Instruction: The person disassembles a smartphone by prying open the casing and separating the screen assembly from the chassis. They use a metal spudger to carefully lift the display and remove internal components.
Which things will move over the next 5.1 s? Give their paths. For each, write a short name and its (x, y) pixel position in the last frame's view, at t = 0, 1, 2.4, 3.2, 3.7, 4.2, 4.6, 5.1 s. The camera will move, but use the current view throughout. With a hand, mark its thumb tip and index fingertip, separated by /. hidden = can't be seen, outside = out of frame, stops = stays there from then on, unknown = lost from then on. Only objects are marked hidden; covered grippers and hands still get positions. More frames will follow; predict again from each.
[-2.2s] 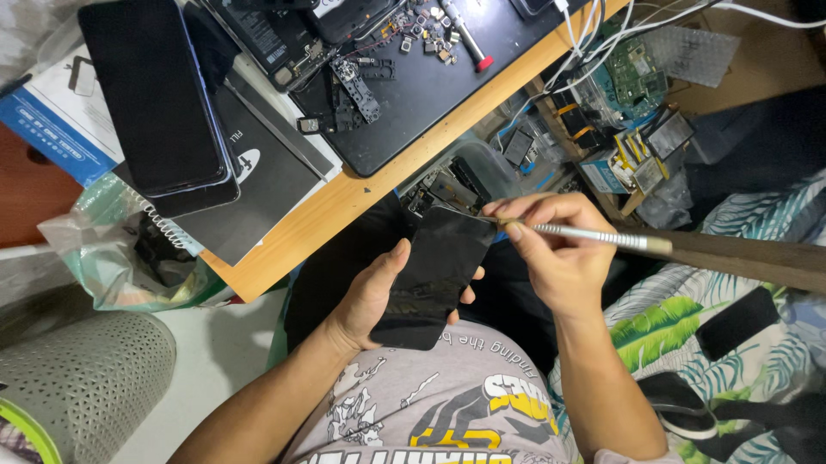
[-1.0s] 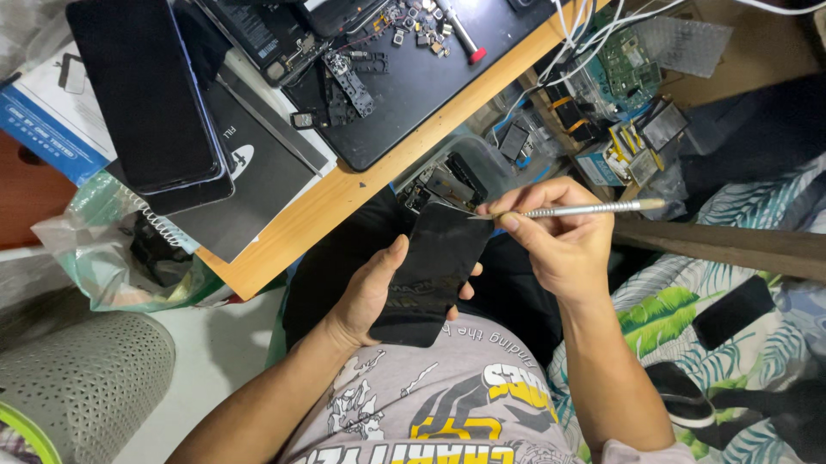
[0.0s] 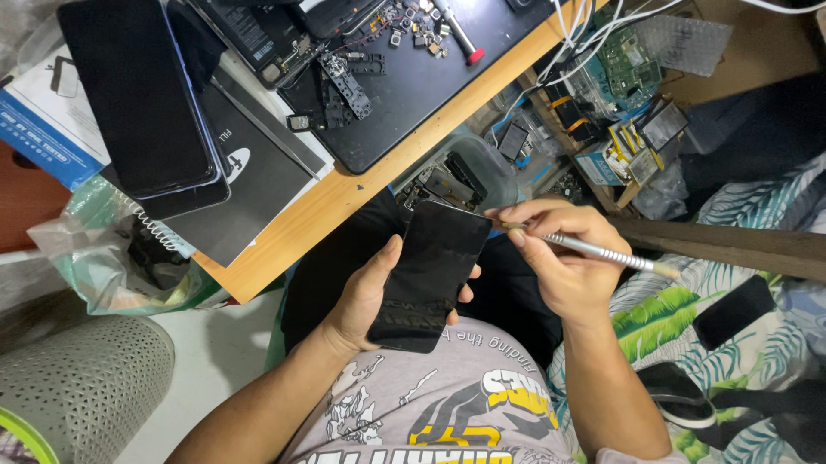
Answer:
black smartphone: (429, 276) (431, 282) (434, 284) (432, 277) (439, 281) (441, 286) stops
silver metal spudger: (583, 247) (578, 261) (581, 233) (582, 285) (595, 250) (584, 252) (567, 280) (562, 279)
left hand: (390, 231)/(462, 248) (395, 237)/(465, 258) (400, 241)/(468, 261) (394, 234)/(466, 252) (406, 237)/(472, 263) (415, 243)/(476, 267) (413, 245)/(474, 265) (415, 250)/(475, 274)
right hand: (519, 233)/(535, 230) (516, 240)/(528, 242) (524, 236)/(541, 232) (520, 243)/(536, 249) (526, 235)/(548, 227) (513, 238)/(529, 234) (500, 237)/(518, 243) (498, 239)/(515, 246)

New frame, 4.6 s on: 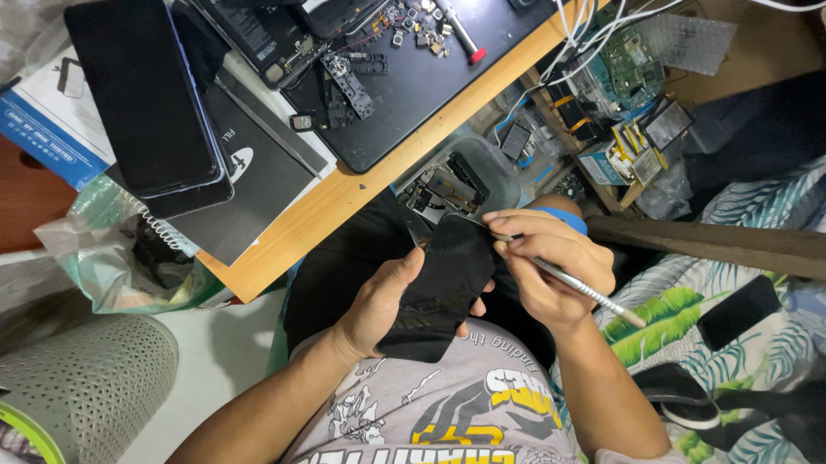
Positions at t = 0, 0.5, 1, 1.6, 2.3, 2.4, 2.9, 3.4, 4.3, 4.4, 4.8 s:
black smartphone: (439, 289) (440, 291) (442, 290) (444, 290) (447, 292) (448, 292) (449, 291) (449, 292) (467, 289) (469, 284) (477, 274)
silver metal spudger: (568, 280) (563, 279) (566, 269) (572, 240) (574, 230) (575, 229) (575, 226) (579, 225) (609, 200) (614, 203) (633, 223)
left hand: (414, 245)/(475, 265) (416, 251)/(476, 274) (420, 251)/(478, 278) (418, 248)/(477, 274) (420, 249)/(480, 271) (420, 249)/(479, 271) (422, 250)/(481, 271) (422, 250)/(481, 270) (443, 261)/(445, 250) (479, 290)/(449, 222) (501, 297)/(476, 200)
right hand: (501, 237)/(518, 243) (499, 239)/(516, 246) (503, 239)/(518, 242) (511, 237)/(525, 229) (516, 233)/(530, 225) (516, 232)/(529, 223) (518, 230)/(531, 218) (517, 230)/(530, 219) (537, 228)/(551, 211) (535, 229)/(549, 213) (545, 236)/(564, 222)

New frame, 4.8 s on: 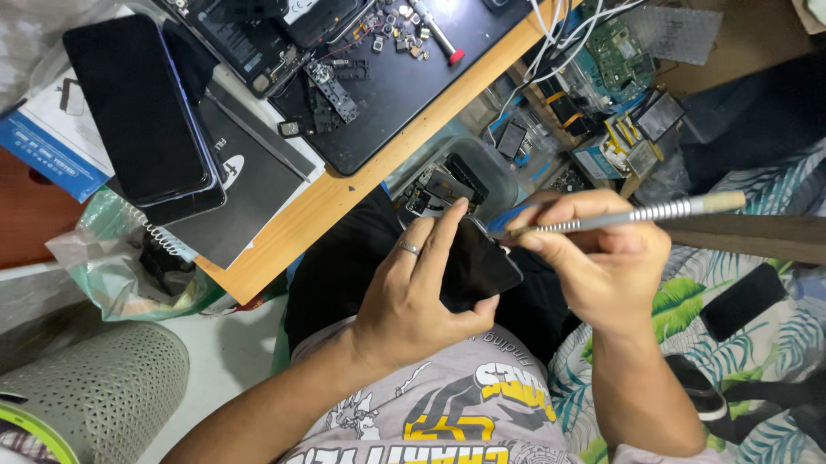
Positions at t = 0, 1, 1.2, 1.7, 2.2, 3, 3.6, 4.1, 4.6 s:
black smartphone: (462, 273) (413, 276) (410, 273) (410, 273) (411, 271) stops
silver metal spudger: (614, 218) (521, 246) (515, 235) (507, 225) (507, 220) (517, 255) (504, 292) (509, 233) (513, 268)
left hand: (488, 296)/(457, 200) (432, 287)/(412, 234) (430, 285)/(408, 234) (427, 288)/(405, 239) (427, 290)/(409, 233) (430, 280)/(414, 232) (428, 284)/(412, 232) (431, 276)/(416, 232) (428, 277)/(417, 238)
right hand: (529, 234)/(546, 219) (462, 253)/(472, 240) (458, 246)/(468, 232) (457, 241)/(465, 228) (456, 240)/(464, 224) (463, 256)/(477, 248) (442, 266)/(459, 264) (462, 248)/(472, 236) (460, 261)/(473, 256)

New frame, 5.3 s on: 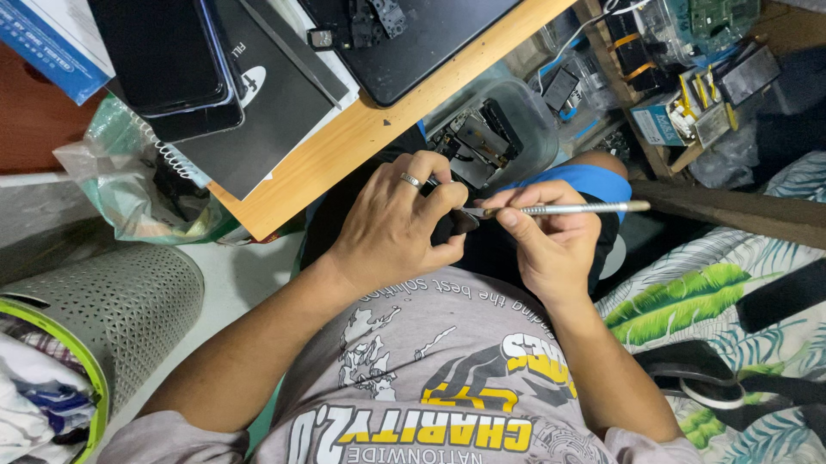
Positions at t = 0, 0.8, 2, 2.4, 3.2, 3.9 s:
black smartphone: (448, 227) (452, 225) (436, 244) (435, 253) (442, 250) (449, 244)
silver metal spudger: (555, 209) (558, 244) (576, 239) (564, 256) (555, 269) (572, 221)
left hand: (459, 232)/(456, 195) (458, 230)/(461, 195) (464, 218)/(435, 164) (464, 222)/(438, 168) (477, 226)/(454, 174) (481, 221)/(461, 166)
right hand: (507, 214)/(520, 204) (503, 229)/(519, 224) (502, 210)/(533, 204) (494, 214)/(523, 212) (493, 217)/(525, 217) (514, 201)/(536, 197)

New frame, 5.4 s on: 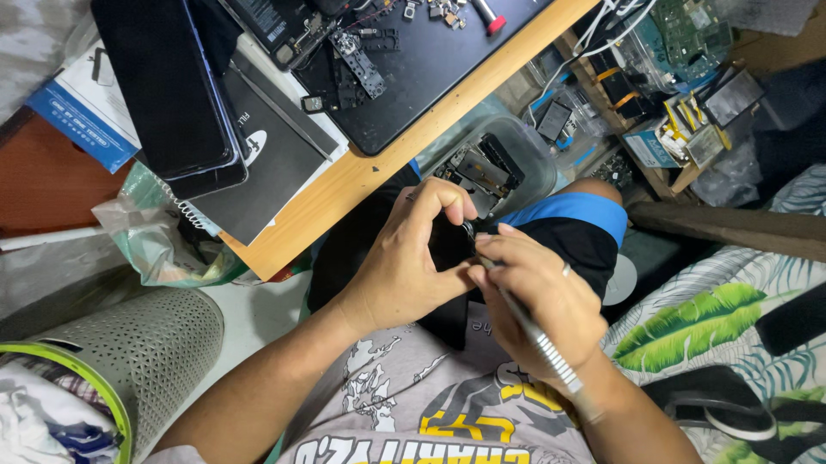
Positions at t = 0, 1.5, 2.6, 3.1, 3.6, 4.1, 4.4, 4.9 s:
silver metal spudger: (532, 333) (582, 250) (573, 292) (587, 237) (579, 275) (574, 295) (574, 259) (557, 314)
left hand: (484, 268)/(453, 218) (459, 236)/(459, 208) (472, 223)/(468, 212) (488, 229)/(468, 208) (482, 221)/(464, 207) (482, 218)/(466, 202) (482, 218)/(469, 199) (475, 214)/(460, 194)
right hand: (475, 261)/(502, 263) (504, 236)/(525, 231) (495, 262)/(518, 257) (511, 241)/(523, 236) (503, 269)/(520, 261) (498, 272)/(517, 266) (503, 267)/(516, 258) (489, 292)/(505, 286)

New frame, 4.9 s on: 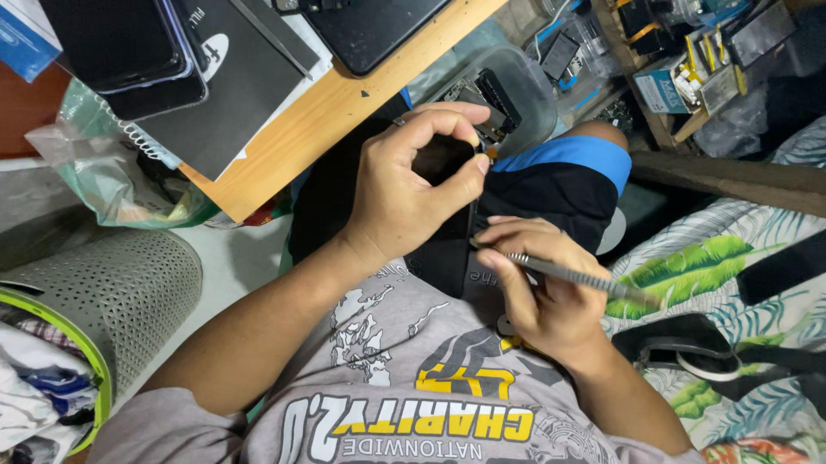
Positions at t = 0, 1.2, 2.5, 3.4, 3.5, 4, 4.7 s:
black smartphone: (444, 223) (437, 218) (438, 179) (449, 222) (457, 221) (467, 235) (462, 231)
silver metal spudger: (563, 273) (562, 267) (563, 277) (700, 210) (788, 159) hidden hidden
left hand: (480, 162)/(465, 138) (469, 153)/(458, 131) (449, 98)/(442, 92) (445, 145)/(447, 134) (452, 149)/(447, 141) (483, 187)/(457, 136) (478, 181)/(456, 134)
right hand: (490, 249)/(508, 242) (485, 262)/(500, 252) (500, 256)/(515, 250) (627, 195)/(635, 193) (703, 171)/(722, 168) outside outside

